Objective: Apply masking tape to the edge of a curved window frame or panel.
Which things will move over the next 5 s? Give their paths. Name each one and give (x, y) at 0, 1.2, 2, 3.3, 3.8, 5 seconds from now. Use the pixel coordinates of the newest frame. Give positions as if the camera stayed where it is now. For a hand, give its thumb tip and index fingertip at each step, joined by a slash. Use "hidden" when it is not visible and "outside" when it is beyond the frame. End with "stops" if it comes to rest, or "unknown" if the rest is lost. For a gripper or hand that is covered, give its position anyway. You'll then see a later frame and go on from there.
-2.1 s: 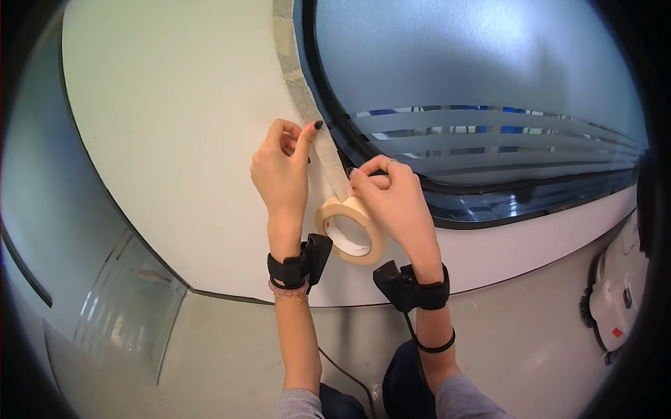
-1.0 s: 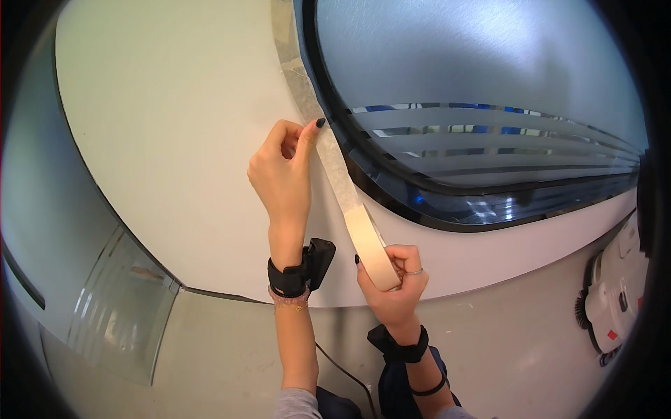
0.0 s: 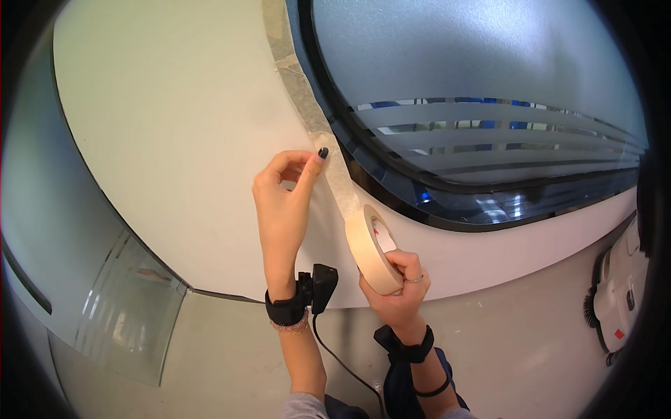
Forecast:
roll of beige masking tape: (375, 249) (386, 255) (394, 243) (385, 243) (384, 244) (383, 255)
left hand: (318, 152)/(312, 160) (299, 157)/(279, 130) (306, 137)/(300, 136) (305, 126)/(290, 128) (300, 122)/(289, 125) (307, 141)/(316, 157)
right hand: (357, 268)/(380, 256) (370, 275)/(399, 265) (377, 265)/(406, 251) (367, 266)/(398, 248) (365, 267)/(392, 247) (372, 273)/(395, 257)

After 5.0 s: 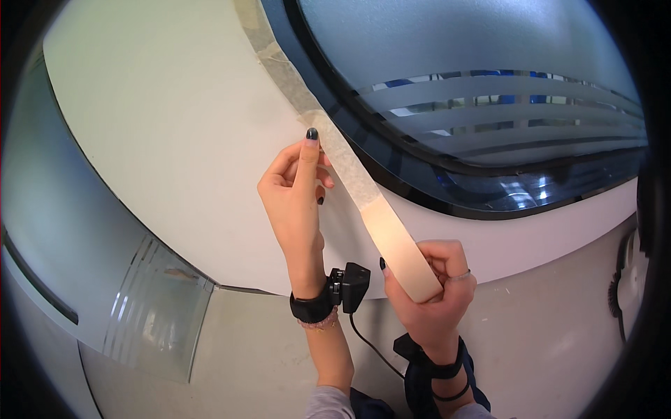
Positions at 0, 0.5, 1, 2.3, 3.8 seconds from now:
roll of beige masking tape: (402, 248) (405, 248) (421, 241) (414, 243) (407, 234)
left hand: (314, 131)/(326, 147) (319, 132)/(320, 138) (319, 136)/(321, 142) (324, 132)/(325, 141) (334, 120)/(326, 145)
right hand: (390, 268)/(413, 251) (388, 269)/(416, 250) (404, 264)/(426, 243) (401, 264)/(422, 241) (396, 252)/(414, 231)

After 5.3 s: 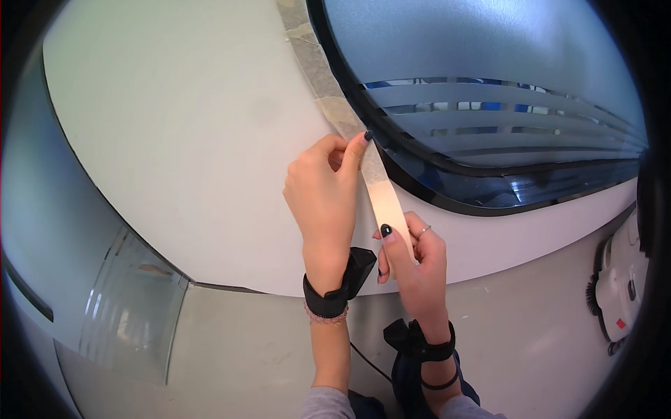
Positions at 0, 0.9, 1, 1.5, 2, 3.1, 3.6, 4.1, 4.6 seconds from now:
roll of beige masking tape: (393, 222) (411, 224) (406, 226) (366, 272) (403, 303) (401, 279) (412, 267) (426, 243) (367, 268)
left hand: (363, 132)/(354, 159) (391, 126)/(371, 142) (393, 125)/(376, 142) (389, 129)/(370, 145) (379, 142)/(357, 157) (430, 248)/(415, 226) (420, 221)/(409, 222) (415, 200)/(413, 197) (304, 196)/(299, 196)
right hand: (378, 233)/(377, 227) (401, 149)/(411, 156) (406, 148)/(413, 152) (355, 233)/(357, 228) (396, 253)/(399, 256) (423, 234)/(414, 234) (441, 223)/(435, 215) (426, 283)/(441, 232) (377, 317)/(381, 284)

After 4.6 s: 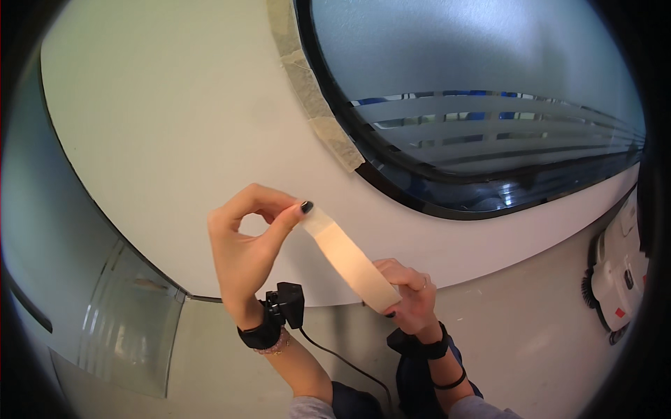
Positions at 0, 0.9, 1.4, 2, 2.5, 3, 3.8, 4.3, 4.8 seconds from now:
roll of beige masking tape: (359, 267) (400, 260) (425, 248) (421, 243) (413, 246) (416, 244) (423, 243) stops
left hand: (300, 203)/(296, 202) (320, 161)/(320, 158) (339, 157)/(339, 151) (339, 154)/(301, 111) (332, 154)/(306, 119) (334, 150)/(311, 124) (340, 149)/(316, 137) (341, 147)/(325, 149) (350, 145)/(329, 151)
right hand: (371, 314)/(373, 283) (409, 299)/(403, 279) (427, 267)/(426, 263) (412, 270)/(422, 252) (404, 277)/(415, 257) (407, 275)/(420, 253) (415, 274)/(425, 253) (410, 267)/(418, 249) (411, 264)/(422, 248)

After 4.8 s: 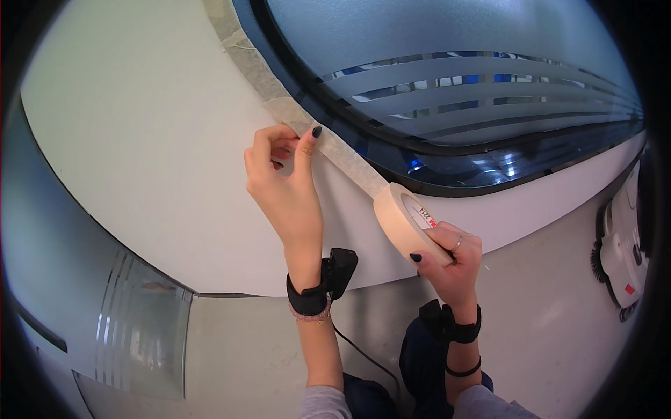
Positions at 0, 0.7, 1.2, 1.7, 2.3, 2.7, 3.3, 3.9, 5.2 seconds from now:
roll of beige masking tape: (411, 225) (406, 225) (404, 223) (404, 225) (404, 227) (422, 228) (437, 254) (450, 242) (469, 253)
left hand: (319, 127)/(296, 137) (316, 148)/(310, 158) (358, 158)/(345, 175) (357, 156)/(351, 175) (352, 142)/(347, 176) (354, 145)/(345, 176) (359, 142)/(352, 173) (367, 148)/(362, 168) (381, 159)/(373, 170)
right hand: (403, 255)/(414, 236) (402, 250)/(408, 236) (402, 244)/(405, 231) (399, 244)/(403, 232) (394, 244)/(399, 232) (410, 233)/(424, 235) (456, 258)/(445, 271) (440, 258)/(455, 261) (457, 274)/(472, 270)

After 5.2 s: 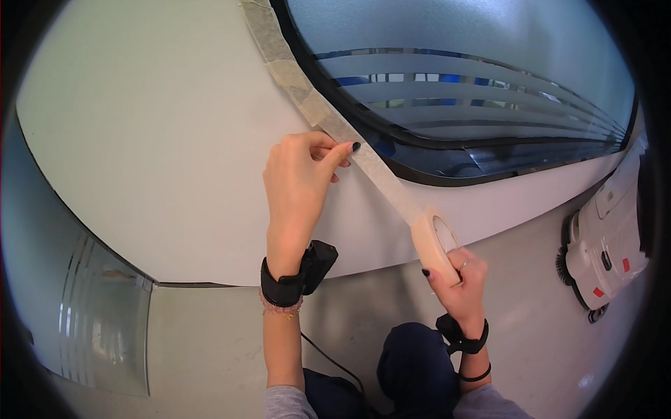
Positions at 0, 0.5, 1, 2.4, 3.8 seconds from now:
roll of beige masking tape: (436, 246) (394, 249) (386, 242) (383, 240) (411, 233)
left hand: (350, 142)/(340, 154) (353, 135)/(338, 152) (361, 132)/(342, 152) (369, 131)/(351, 153) (365, 128)/(355, 148)
right hand: (423, 267)/(439, 264) (398, 255)/(398, 225) (396, 202)/(391, 191) (383, 152)/(386, 149) (387, 156)/(383, 148)

